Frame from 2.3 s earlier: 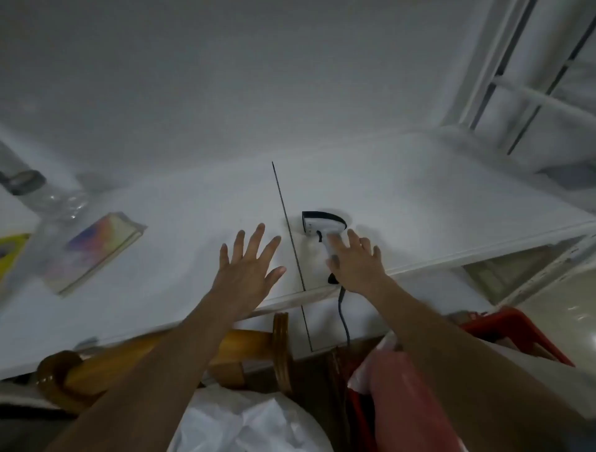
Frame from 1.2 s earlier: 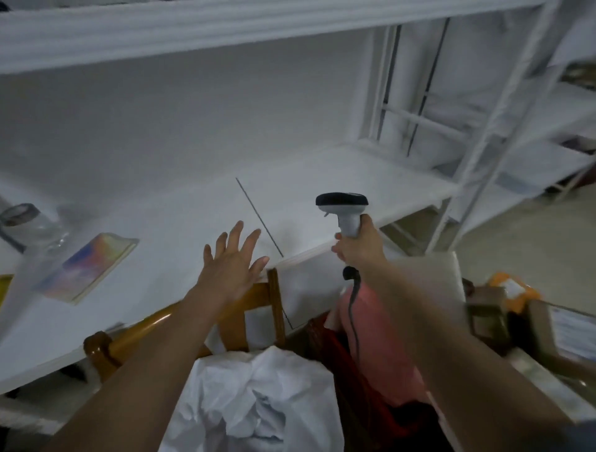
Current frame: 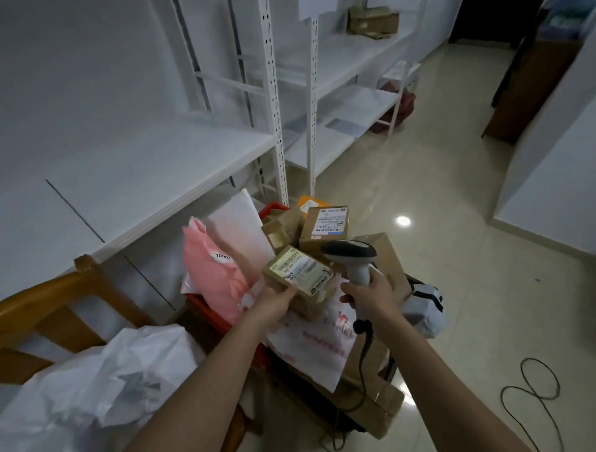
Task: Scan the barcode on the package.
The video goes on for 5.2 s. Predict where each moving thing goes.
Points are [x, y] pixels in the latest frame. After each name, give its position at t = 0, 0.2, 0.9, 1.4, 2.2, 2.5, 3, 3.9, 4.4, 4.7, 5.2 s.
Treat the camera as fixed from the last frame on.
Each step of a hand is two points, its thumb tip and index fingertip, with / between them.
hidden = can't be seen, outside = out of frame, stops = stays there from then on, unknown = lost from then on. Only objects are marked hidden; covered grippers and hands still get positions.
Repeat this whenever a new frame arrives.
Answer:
gray and black barcode scanner: [355, 266] [342, 263] [303, 270] [185, 292] [91, 290] [77, 297] [127, 338] [388, 268] [413, 226] [408, 226] [365, 200]
small taped box with yellowish label: [300, 277] [297, 279] [274, 289] [155, 279] [107, 281] [106, 284] [108, 398] hidden hidden [148, 414] [148, 414]
cardboard box with blue-marked label: [325, 229] [325, 229] [325, 229] [325, 229] [325, 229] [325, 229] [325, 229] [325, 229] [333, 235] [335, 233] [275, 246]
left hand: [297, 282]/[292, 280] [293, 283]/[291, 290] [255, 305]/[253, 298] [122, 330]/[113, 316] [82, 332]/[57, 327] [83, 336]/[59, 333] [80, 415]/[80, 426] [296, 267]/[294, 271] [321, 228]/[311, 248] [328, 242]/[318, 247] [239, 243]/[229, 245]
right hand: [344, 286]/[347, 272] [333, 283]/[336, 268] [296, 292]/[294, 280] [183, 304]/[178, 301] [89, 291]/[81, 314] [72, 298]/[64, 320] [123, 334]/[125, 343] [388, 264]/[375, 270] [411, 224]/[403, 230] [407, 224]/[397, 228] [341, 208]/[344, 211]

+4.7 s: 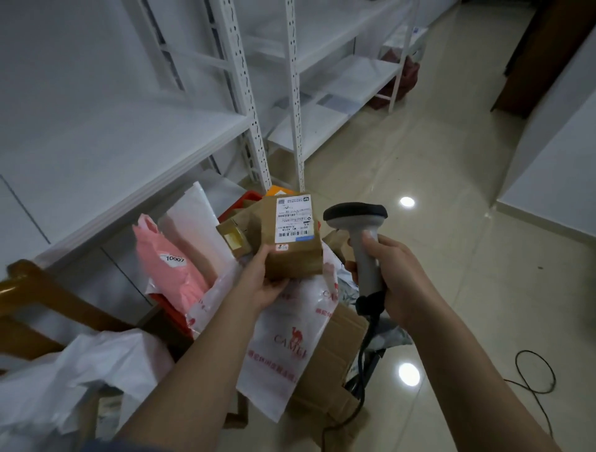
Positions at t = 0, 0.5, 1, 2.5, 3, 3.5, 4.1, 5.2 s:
gray and black barcode scanner: [361, 233] [287, 210] [204, 271] [77, 238] [77, 250] [107, 328] [222, 296] [427, 270]
cardboard box with blue-marked label: [292, 235] [212, 254] [159, 324] [139, 267] [132, 286] [53, 436] [91, 435] [91, 435]
white mailer with red camel print: [284, 331] [284, 331] [284, 331] [284, 331] [284, 331] [284, 331] [284, 331] [274, 301]
left hand: [282, 245]/[275, 249] [155, 258]/[153, 257] [93, 268]/[113, 248] [113, 305]/[95, 303] [102, 328]/[89, 323] outside [140, 353]/[146, 352] [304, 332]/[302, 316]
right hand: [360, 230]/[350, 234] [253, 221]/[265, 223] [172, 338]/[199, 267] [73, 232]/[69, 272] [56, 246]/[82, 260] [87, 327]/[108, 332] [219, 290]/[218, 305] [425, 265]/[411, 274]

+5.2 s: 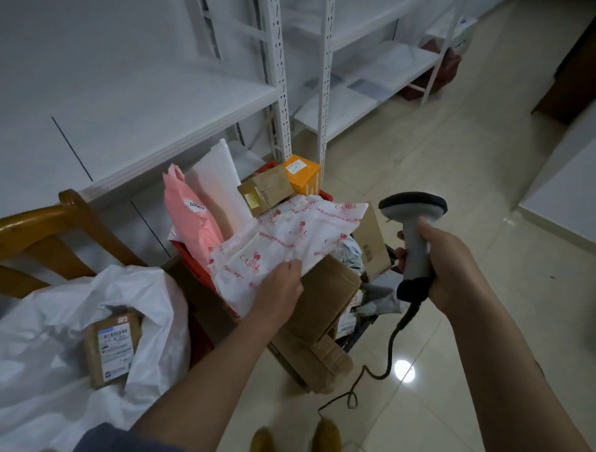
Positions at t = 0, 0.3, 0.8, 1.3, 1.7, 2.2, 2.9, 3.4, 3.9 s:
gray and black barcode scanner: [415, 224] [436, 198] [406, 194] [335, 237] [353, 218] [346, 254] [336, 284] [344, 236] [349, 226]
white mailer with red camel print: [279, 244] [317, 211] [283, 228] [280, 276] [274, 275] [276, 294] [286, 277] [287, 281] [288, 284]
left hand: [302, 273]/[302, 261] [277, 216]/[277, 208] [234, 248]/[234, 240] [260, 291]/[260, 290] [245, 237]/[253, 239] [259, 306]/[229, 323] [283, 302]/[244, 295] [266, 289]/[249, 279] [260, 290]/[253, 284]
right hand: [414, 218]/[402, 228] [440, 191]/[425, 201] [407, 189]/[396, 199] [331, 234]/[327, 247] [352, 216]/[343, 227] [341, 252]/[335, 257] [332, 283]/[330, 293] [339, 233]/[336, 245] [348, 219]/[344, 230]

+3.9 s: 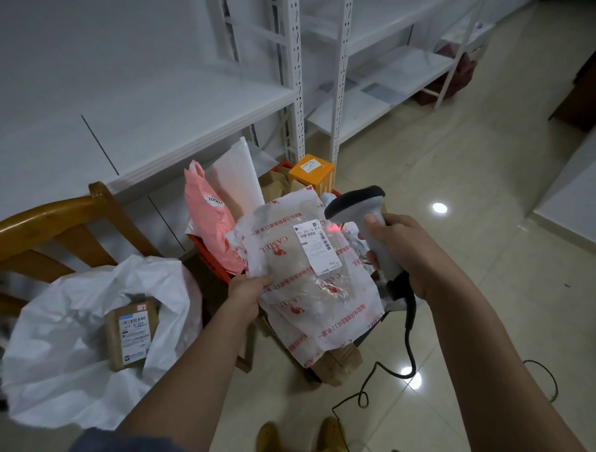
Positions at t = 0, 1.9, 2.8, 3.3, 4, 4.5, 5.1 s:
gray and black barcode scanner: [366, 218] [220, 234] [382, 245] [372, 232] [349, 225] [321, 213] [345, 200]
white mailer with red camel print: [305, 272] [62, 314] [103, 317] stops
cardboard box with yellow-marked label and 3004 sticker: [325, 287] [325, 287] [309, 274] [294, 214] [289, 194] [278, 268] [254, 232]
left hand: [276, 280]/[269, 275] [144, 295]/[141, 303] [292, 293]/[286, 286] [279, 257]/[262, 217] [264, 251]/[264, 216] [270, 242]/[276, 190] [241, 239]/[237, 245]
right hand: [365, 211]/[361, 222] [215, 232]/[217, 242] [381, 241]/[374, 251] [355, 214]/[358, 233] [322, 211]/[325, 230] [308, 261]/[319, 210] [341, 198]/[335, 210]

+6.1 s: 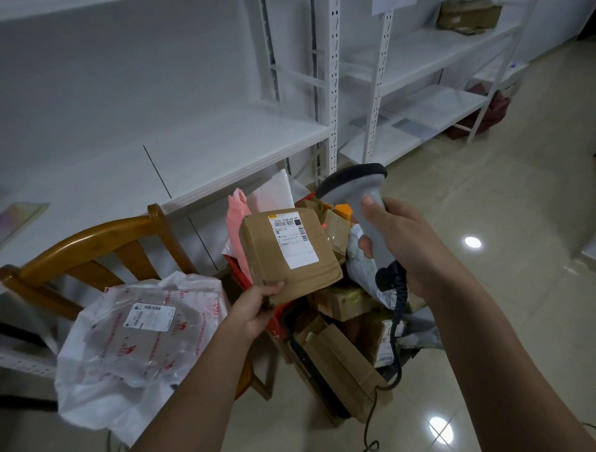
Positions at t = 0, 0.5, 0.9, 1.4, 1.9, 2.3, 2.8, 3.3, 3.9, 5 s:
gray and black barcode scanner: [362, 199] [264, 253] [229, 264] [263, 254] [398, 299] [462, 329] [409, 285] [368, 268] [372, 266] [337, 256]
cardboard box with yellow-marked label and 3004 sticker: [290, 253] [182, 315] [160, 328] [137, 342] stops
cardboard box with red-marked label: [345, 368] [345, 368] [345, 368] [345, 368] [345, 368] [342, 366] [298, 316] [297, 262] [303, 252] [256, 298]
left hand: [286, 285]/[277, 275] [182, 331]/[179, 327] unknown
right hand: [362, 193]/[349, 208] [257, 247]/[259, 257] [228, 266]/[226, 277] [260, 252]/[258, 260] [393, 295]/[393, 298] [459, 327]/[452, 336] [398, 284]/[401, 287] [349, 242]/[360, 265] [342, 255]/[355, 266] [336, 252]/[328, 262]

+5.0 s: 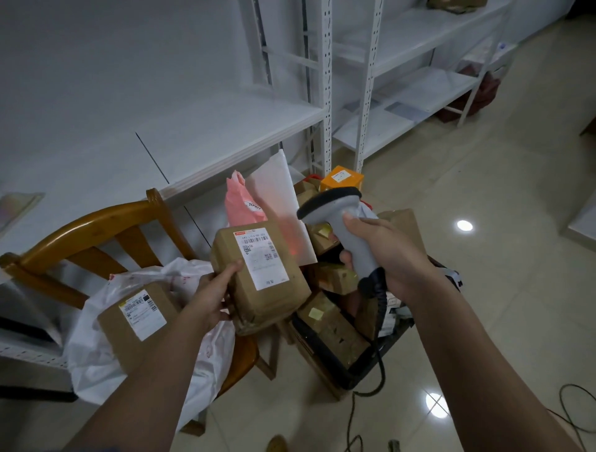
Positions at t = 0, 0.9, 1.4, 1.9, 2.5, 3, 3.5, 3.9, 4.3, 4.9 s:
gray and black barcode scanner: [342, 218] [296, 213] [220, 236] [216, 260] [237, 287] [244, 291] [242, 286] [226, 252] [220, 256] [220, 261]
cardboard box with red-marked label: [261, 273] [241, 287] [148, 301] [135, 305] [148, 303] [157, 301] [166, 295] [172, 293] [178, 299] [178, 299]
large white plastic sack: [144, 359] [144, 359] [144, 359] [144, 359] [144, 359] [144, 359] [144, 359] [155, 321] [169, 333] [174, 334]
left hand: [242, 261]/[231, 270] [220, 277]/[208, 289] [127, 288]/[123, 305] [139, 295]/[111, 287] [150, 295]/[117, 287] [160, 298]/[126, 286] [173, 292]/[137, 281] [182, 292]/[146, 281] [111, 331]/[93, 332] [101, 331]/[99, 341]
right hand: [340, 213]/[333, 225] [297, 208]/[291, 225] [201, 257]/[215, 254] [195, 276]/[206, 272] [221, 300]/[229, 293] [229, 304]/[237, 298] [220, 302]/[229, 293] [213, 274]/[215, 269] [202, 277]/[214, 271] [207, 282]/[214, 277]

